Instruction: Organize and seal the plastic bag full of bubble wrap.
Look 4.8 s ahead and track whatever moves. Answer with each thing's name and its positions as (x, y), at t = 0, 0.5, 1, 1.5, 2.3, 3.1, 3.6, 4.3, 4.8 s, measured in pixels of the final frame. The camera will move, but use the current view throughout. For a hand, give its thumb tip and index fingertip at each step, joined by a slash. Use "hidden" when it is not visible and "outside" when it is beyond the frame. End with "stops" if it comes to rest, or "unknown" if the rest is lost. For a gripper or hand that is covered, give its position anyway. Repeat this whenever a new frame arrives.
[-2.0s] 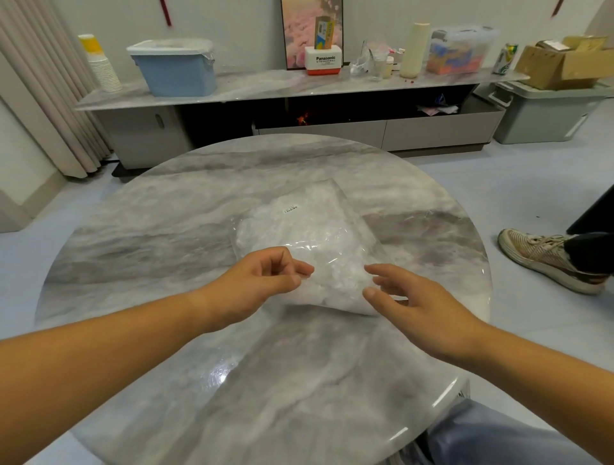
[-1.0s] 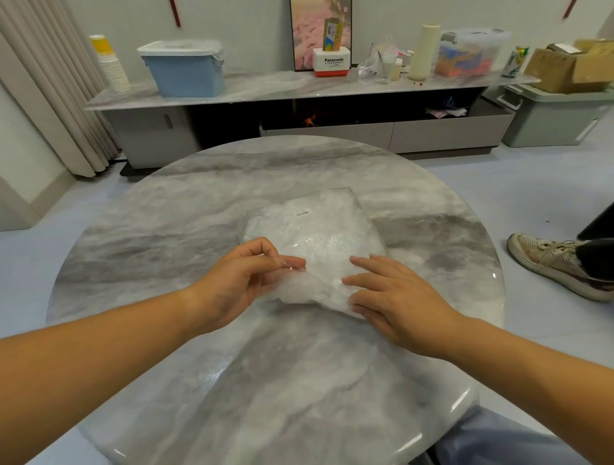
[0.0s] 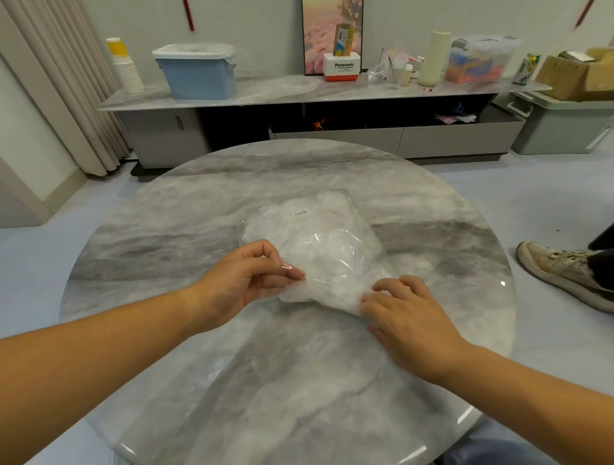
clear plastic bag of white bubble wrap: (315, 251) (312, 255) (315, 254) (313, 255) (316, 257) (313, 261) (305, 257) (299, 257) (304, 257)
left hand: (280, 268)/(274, 267) (262, 258)/(255, 259) (251, 265)/(248, 273) (246, 270)/(246, 279) (230, 268)/(230, 276) (266, 278)/(254, 228) (323, 319)/(331, 309) (311, 323)/(309, 314) (263, 319)/(264, 329)
right hand: (378, 327)/(369, 313) (372, 324)/(384, 327) (361, 305)/(368, 311) (367, 344)/(365, 326) (366, 296)/(374, 303) (362, 315)/(367, 318) (360, 313)/(369, 321) (360, 311)/(367, 323) (368, 316)/(369, 328)

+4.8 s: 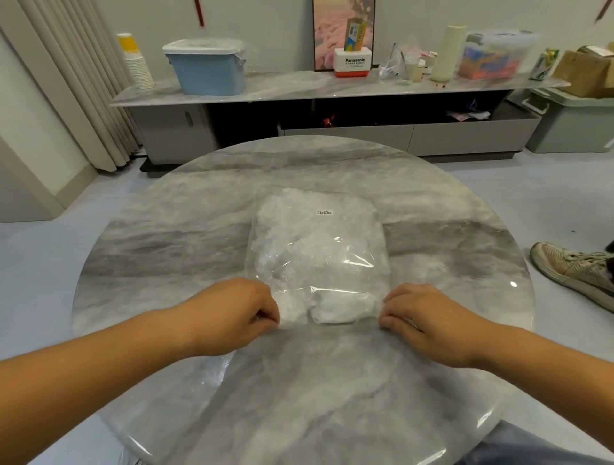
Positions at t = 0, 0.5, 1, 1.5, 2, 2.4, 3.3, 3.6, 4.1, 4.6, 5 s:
clear plastic bag of white bubble wrap: (318, 256) (316, 259) (315, 259) (308, 255) (310, 247) (301, 246) (302, 255) (303, 259) (311, 271) (307, 268) (302, 267)
left hand: (275, 319)/(276, 328) (277, 322)/(271, 334) (278, 320)/(266, 332) (272, 311)/(275, 322) (276, 297)/(285, 295) (263, 292)/(272, 292) (252, 289)/(228, 290) (258, 290)/(222, 297) (257, 306)/(242, 267) (311, 356)/(311, 289) (309, 359)/(314, 294)
right hand: (383, 318)/(383, 330) (377, 335)/(369, 307) (374, 330)/(369, 326) (378, 333)/(377, 337) (375, 326)/(372, 318) (371, 308)/(372, 303) (362, 285)/(381, 294) (356, 296)/(375, 287) (361, 328)/(386, 313) (358, 310)/(386, 262) (340, 375)/(326, 319)

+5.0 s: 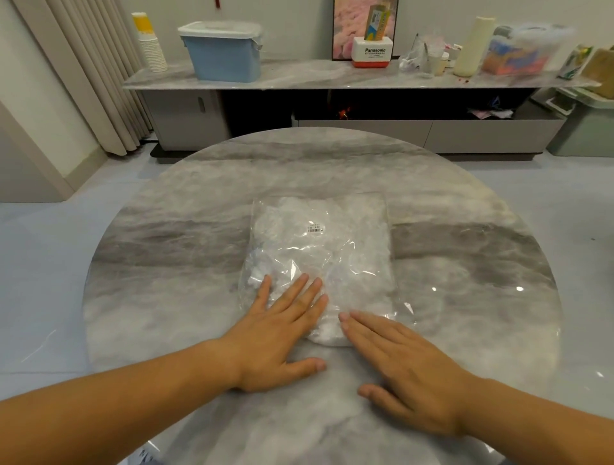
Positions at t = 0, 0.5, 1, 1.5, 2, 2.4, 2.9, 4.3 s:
left hand: (325, 362)/(332, 295) (301, 368)/(309, 313) (300, 364)/(289, 315) (299, 369)/(302, 303) (307, 376)/(312, 312) (301, 367)/(312, 312) (288, 360)/(292, 297) (282, 312)/(277, 285)
right hand: (358, 382)/(345, 322) (361, 380)/(350, 325) (347, 379)/(346, 317) (351, 371)/(342, 305) (305, 366)/(306, 305) (335, 347)/(324, 303) (385, 355)/(367, 307) (352, 338)/(344, 313)

